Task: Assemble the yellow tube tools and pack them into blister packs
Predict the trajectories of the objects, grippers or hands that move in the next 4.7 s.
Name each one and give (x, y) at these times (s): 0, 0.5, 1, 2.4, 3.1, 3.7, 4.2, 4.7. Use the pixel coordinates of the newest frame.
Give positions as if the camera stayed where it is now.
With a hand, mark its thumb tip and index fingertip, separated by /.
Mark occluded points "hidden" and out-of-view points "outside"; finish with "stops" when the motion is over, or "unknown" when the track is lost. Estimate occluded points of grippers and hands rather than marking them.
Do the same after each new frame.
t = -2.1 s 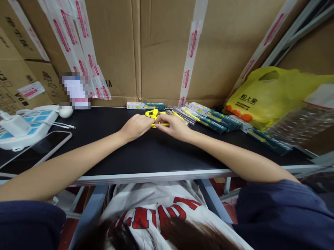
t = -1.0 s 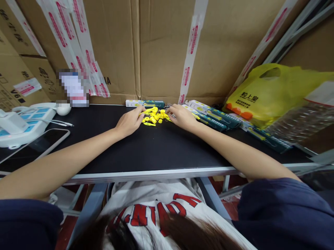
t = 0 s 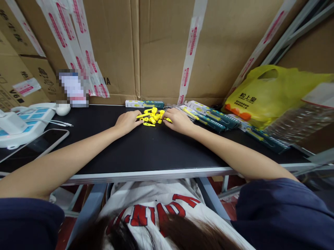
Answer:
yellow plastic tube tool: (142, 116) (153, 119) (153, 120) (153, 122) (150, 122) (156, 125) hidden hidden
left hand: (143, 121)/(140, 118) (157, 127)/(155, 123) (149, 122)/(149, 122) (153, 124)/(152, 123) (153, 122)/(152, 122) (159, 129)/(158, 119) (148, 119)/(146, 123) (149, 117)/(149, 117)
right hand: (165, 121)/(163, 120) (154, 124)/(153, 124) (159, 122)/(161, 118) (159, 113)/(164, 122) (157, 114)/(164, 123) (157, 111)/(163, 131) (171, 113)/(173, 115) (166, 122)/(165, 121)

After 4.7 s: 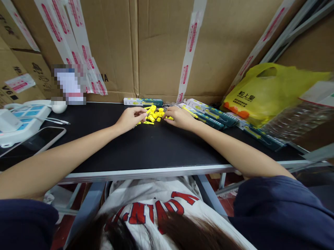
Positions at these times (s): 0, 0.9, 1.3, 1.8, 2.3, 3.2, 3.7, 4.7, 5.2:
thin metal wire with ring end: hidden hidden hidden (166, 123) (168, 121) (168, 124) (168, 125) (157, 126) (153, 128)
left hand: (147, 115)/(148, 115) (147, 117)/(146, 117) (148, 118)/(148, 119) (148, 120)/(148, 120) (149, 120)/(149, 121) (149, 121)/(148, 121) (150, 121)/(148, 122) (153, 120)/(151, 123) (152, 120)/(146, 124)
right hand: (165, 120)/(164, 119) (166, 118)/(167, 118) (165, 120)/(165, 120) (172, 122)/(169, 123) (172, 120)/(166, 122) (173, 126)/(169, 125) (176, 127)/(168, 127) (154, 126)/(155, 118) (152, 129)/(157, 126)

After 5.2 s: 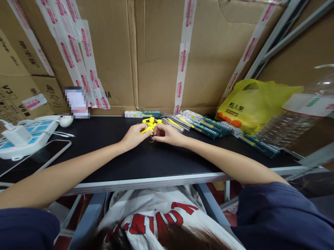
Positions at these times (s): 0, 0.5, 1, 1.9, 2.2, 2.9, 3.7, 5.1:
left hand: (151, 131)/(146, 135) (153, 130)/(151, 133) (152, 131)/(151, 136) (150, 130)/(151, 134) (150, 134)/(151, 138) (152, 139)/(149, 142) (151, 136)/(149, 139) (149, 138)/(147, 140)
right hand: (151, 139)/(156, 137) (152, 134)/(156, 135) (153, 134)/(155, 132) (154, 130)/(155, 134) (153, 132)/(157, 133) (150, 138)/(156, 138) (151, 135)/(158, 136) (151, 140)/(156, 138)

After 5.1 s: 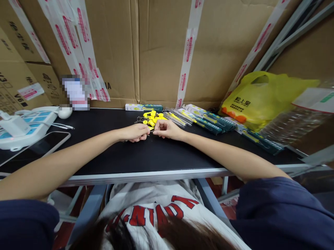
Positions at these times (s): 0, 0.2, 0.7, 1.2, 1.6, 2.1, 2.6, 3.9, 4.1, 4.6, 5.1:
thin metal wire with ring end: (151, 134) hidden hidden hidden hidden hidden hidden (132, 145) stops
right hand: (152, 134)/(157, 132) (152, 134)/(157, 132) (151, 132)/(158, 132) (152, 134)/(159, 133) (153, 135)/(159, 133) (152, 134)/(159, 131) (153, 133)/(155, 137) (153, 128)/(160, 133) stops

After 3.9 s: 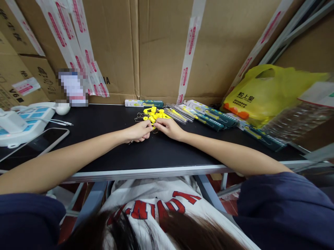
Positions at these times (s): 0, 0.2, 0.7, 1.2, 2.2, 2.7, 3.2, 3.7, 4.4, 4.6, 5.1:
yellow plastic tube tool: (152, 126) (152, 126) (152, 125) (152, 126) (151, 124) (152, 124) (152, 127) (151, 114) (151, 111) (147, 106) (153, 120)
thin metal wire with ring end: (131, 142) (132, 142) (133, 143) (133, 142) (132, 137) hidden hidden hidden (146, 94) (139, 91) (143, 134)
small yellow plastic cap: hidden hidden hidden hidden hidden hidden hidden (165, 119) (155, 122) (153, 118) (148, 129)
left hand: (153, 128)/(151, 130) (152, 127)/(151, 129) (153, 127)/(151, 129) (153, 125)/(152, 130) (157, 120)/(155, 122) (155, 126)/(156, 125) (156, 124)/(152, 122) (145, 107)/(142, 104) (156, 112)/(151, 110) (152, 107)/(148, 107) (156, 121)/(155, 121)
right hand: (153, 125)/(161, 129) (154, 123)/(161, 129) (153, 123)/(161, 128) (153, 124)/(159, 128) (158, 125)/(165, 129) (160, 127)/(167, 128) (157, 125)/(164, 131) (161, 121)/(167, 127) (152, 126)/(158, 130) (152, 130)/(157, 130) (160, 112)/(159, 112)

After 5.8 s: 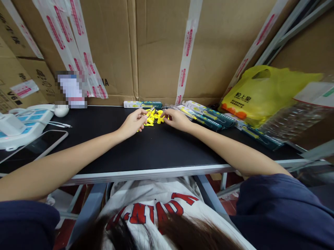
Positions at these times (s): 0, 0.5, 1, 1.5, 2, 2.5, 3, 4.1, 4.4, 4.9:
yellow plastic tube tool: (146, 118) (145, 116) (145, 121) (146, 121) (146, 124) (147, 125) (147, 126) (147, 125) (147, 126) (152, 122)
left hand: (147, 118)/(147, 116) (147, 116)/(149, 113) (151, 121)/(149, 118) (151, 119)/(151, 122) (150, 124)/(148, 125) (151, 126)/(147, 128) (152, 126)/(148, 129) (152, 126)/(148, 127) (152, 127)/(149, 128) (151, 120)/(150, 123)
right hand: (164, 119)/(161, 118) (170, 112)/(168, 113) (166, 121)/(166, 120) (167, 117)/(168, 118) (155, 125)/(160, 125) (156, 127)/(160, 126) (156, 126)/(160, 126) (155, 128)/(159, 128) (153, 129)/(159, 129) (152, 123)/(156, 126)

